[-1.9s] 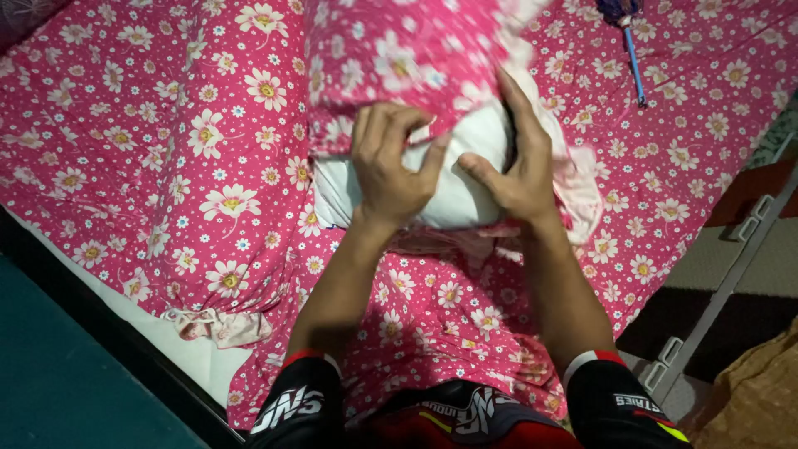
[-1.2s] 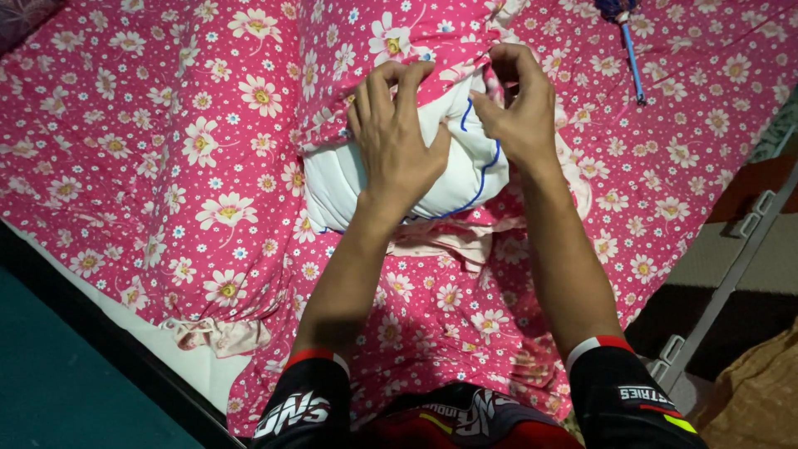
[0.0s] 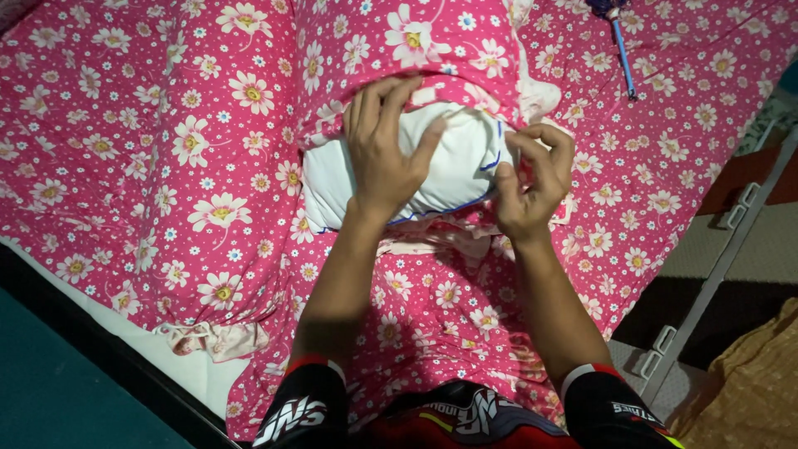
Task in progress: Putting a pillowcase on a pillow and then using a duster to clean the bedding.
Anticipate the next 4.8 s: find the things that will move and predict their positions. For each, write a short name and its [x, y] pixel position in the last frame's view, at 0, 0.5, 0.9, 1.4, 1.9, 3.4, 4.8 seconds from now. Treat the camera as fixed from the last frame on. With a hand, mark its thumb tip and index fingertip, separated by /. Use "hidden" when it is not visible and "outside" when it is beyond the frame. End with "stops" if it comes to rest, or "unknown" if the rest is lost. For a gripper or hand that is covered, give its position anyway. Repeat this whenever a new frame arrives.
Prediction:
white pillow with blue piping: [439, 168] [440, 173] [445, 186] [403, 190] [409, 190] [428, 204] [440, 213]
pink floral ruffled pillowcase: [411, 47] [423, 63] [419, 75] [423, 78] [429, 82] [453, 86] [448, 94]
left hand: [440, 119]/[416, 82] [413, 125]/[406, 124] [436, 144]/[423, 127] [357, 148]/[359, 133] [332, 156]/[321, 136] [385, 167]/[370, 169] [409, 185]/[367, 160]
right hand: [504, 160]/[510, 137] [494, 124]/[502, 100] [510, 150]/[514, 146] [419, 188]/[427, 150] [441, 156]/[464, 123] [436, 181]/[452, 163] [456, 190]/[467, 183]

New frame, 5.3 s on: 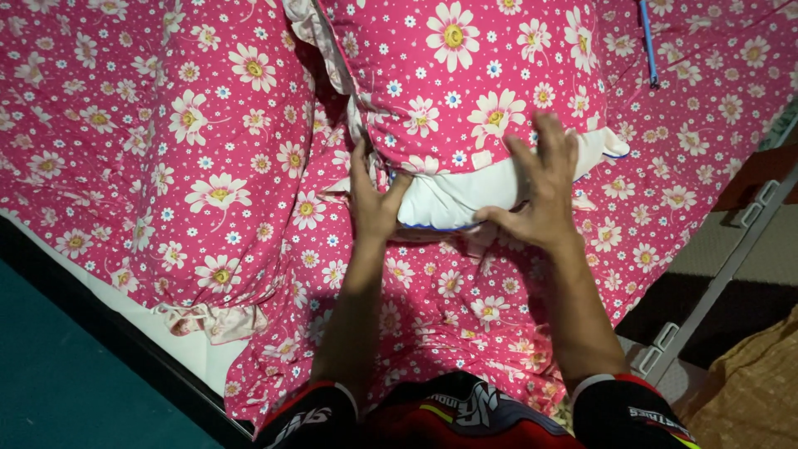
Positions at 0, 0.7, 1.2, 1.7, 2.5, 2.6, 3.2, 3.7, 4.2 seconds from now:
white pillow with blue piping: [471, 193] [466, 151] [432, 152] [457, 171] [453, 159] stops
pink floral ruffled pillowcase: [471, 77] [452, 61] [439, 59] [438, 70] [434, 63] [433, 61] [431, 65] [431, 59] [439, 61]
left hand: [410, 168]/[364, 138] [378, 159]/[377, 141] [344, 208]/[333, 207] [459, 226]/[455, 223] [451, 215]/[441, 196] [448, 214]/[437, 203] [442, 207]/[440, 198] [439, 201]/[438, 184] [452, 210]/[443, 171]
right hand: [475, 212]/[511, 133] [499, 152]/[476, 125] [422, 176]/[438, 138] [469, 208]/[477, 205] [455, 205]/[453, 193] [450, 202]/[452, 192] [446, 202]/[447, 187] [441, 187]/[444, 162] [442, 192]/[447, 159]

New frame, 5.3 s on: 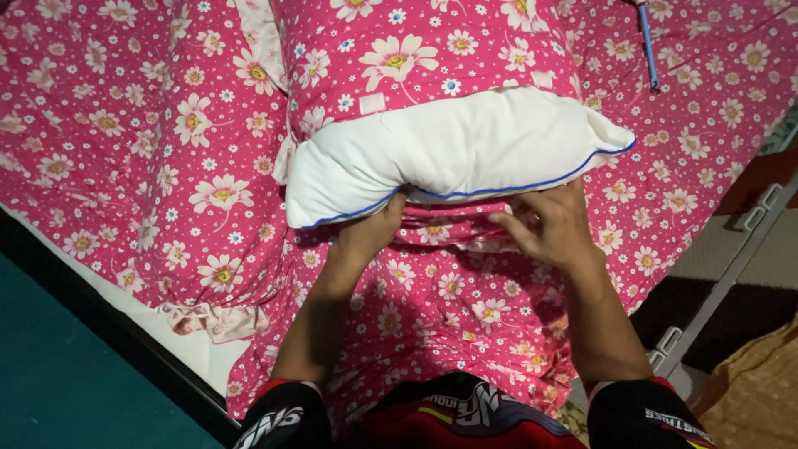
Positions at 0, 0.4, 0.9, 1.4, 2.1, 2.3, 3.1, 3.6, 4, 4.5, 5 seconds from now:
white pillow with blue piping: [451, 147] [451, 151] [429, 176] [438, 177] [400, 200] [395, 204] [385, 203] [401, 185] [396, 186] [390, 198] [397, 191]
pink floral ruffled pillowcase: [424, 56] [430, 49] [421, 71] [421, 80] [415, 86] [411, 88] [413, 88] [413, 90] [415, 89] [420, 93] [421, 91]
left hand: [403, 186]/[399, 176] [418, 225]/[399, 210] [470, 242]/[468, 211] [454, 211]/[452, 197] [522, 237]/[535, 171] [511, 238]/[501, 186] [499, 221]/[490, 198] [438, 227]/[444, 219] [442, 226]/[448, 208] [390, 235]/[389, 230] [405, 229]/[402, 226]
right hand: [494, 216]/[508, 197] [507, 196]/[532, 152] [483, 224]/[475, 197] [518, 208]/[525, 196] [547, 209]/[542, 201] [549, 207]/[541, 200] [522, 204]/[517, 189] [513, 193]/[514, 190] [469, 218]/[466, 204] [489, 189]/[483, 187] [426, 236]/[429, 215]

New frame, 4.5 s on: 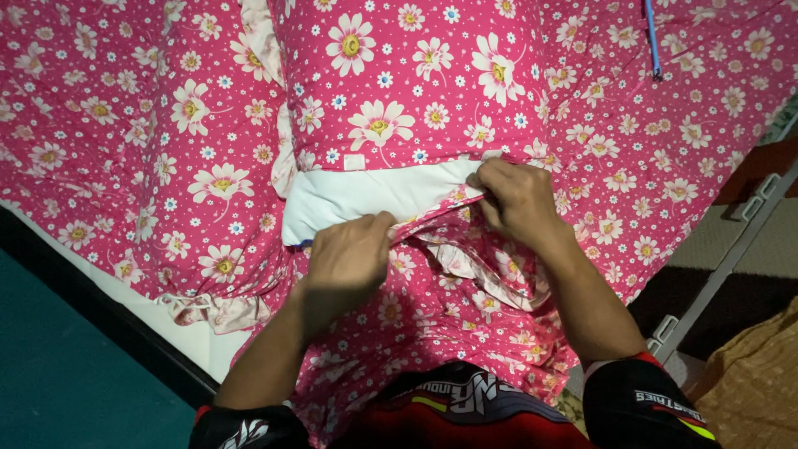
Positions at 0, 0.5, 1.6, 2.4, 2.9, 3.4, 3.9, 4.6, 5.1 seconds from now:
white pillow with blue piping: [387, 195] [392, 187] [385, 202] [391, 211] [434, 192] [446, 187] [455, 184] hidden hidden
pink floral ruffled pillowcase: [414, 87] [414, 86] [430, 105] [427, 113] [418, 115] [416, 118] [419, 119] [413, 124] [415, 125]
left hand: [386, 231]/[386, 227] [401, 226]/[398, 222] [389, 228]/[386, 227] [369, 251]/[353, 228] [390, 215]/[387, 202] [392, 209]/[386, 206] [427, 204]/[426, 186] [402, 199]/[393, 182] [498, 193]/[496, 161]
right hand: [486, 183]/[480, 181] [423, 232]/[425, 211] [421, 220]/[427, 207] [430, 213]/[436, 208] [479, 195]/[486, 195] [542, 187]/[521, 180] [530, 174]/[524, 168] [509, 172]/[511, 173] [520, 182]/[520, 167]

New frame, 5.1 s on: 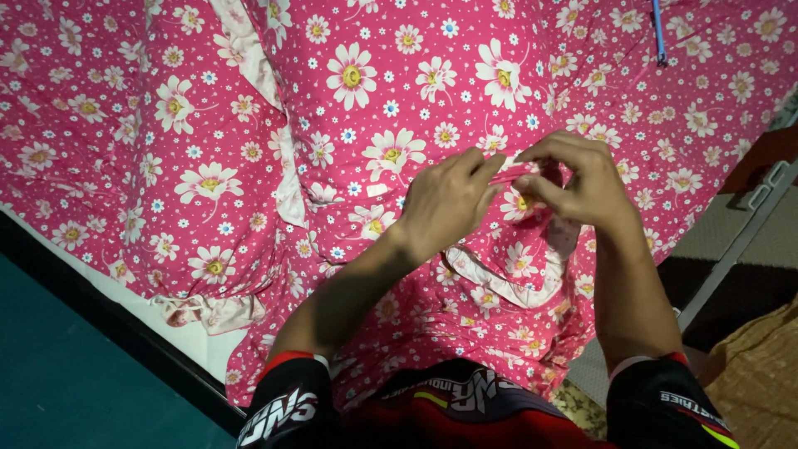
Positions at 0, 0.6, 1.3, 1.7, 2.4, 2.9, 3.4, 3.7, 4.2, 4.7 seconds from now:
left hand: [501, 189]/[499, 156] [492, 190]/[491, 171] [480, 177]/[471, 183] [480, 175]/[470, 178] [469, 169]/[461, 176] [471, 182]/[469, 170] [468, 183]/[468, 173] [463, 184]/[464, 178] [412, 201]/[406, 199] [368, 208]/[364, 202]
right hand: [523, 177]/[524, 162] [543, 164]/[540, 166] [529, 166]/[532, 166] [525, 167]/[532, 167] [498, 165]/[514, 162] [484, 166]/[498, 149] [490, 169]/[500, 151] [493, 165]/[498, 153] [493, 179]/[485, 165] [403, 195]/[410, 191]

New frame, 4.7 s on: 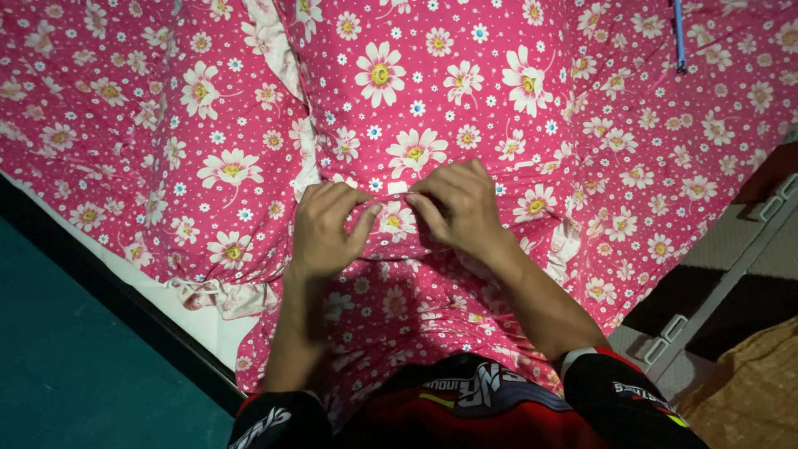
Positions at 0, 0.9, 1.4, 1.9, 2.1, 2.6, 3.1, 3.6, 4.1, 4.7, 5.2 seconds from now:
left hand: [375, 207]/[371, 202] [375, 190]/[360, 196] [364, 198]/[361, 190] [353, 198]/[338, 198] [355, 199]/[346, 204] [337, 197]/[339, 199] [339, 184]/[329, 169] [451, 206]/[440, 156] [490, 199]/[482, 162] [502, 187]/[507, 159] [500, 170]/[499, 160]
right hand: [410, 195]/[417, 191] [402, 186]/[415, 180] [420, 184]/[417, 182] [413, 186]/[422, 177] [414, 186]/[420, 176] [408, 191]/[421, 176] [432, 182]/[440, 176] [478, 181]/[490, 144] [537, 173]/[541, 161] [530, 189]/[530, 189] [518, 164]/[530, 159]

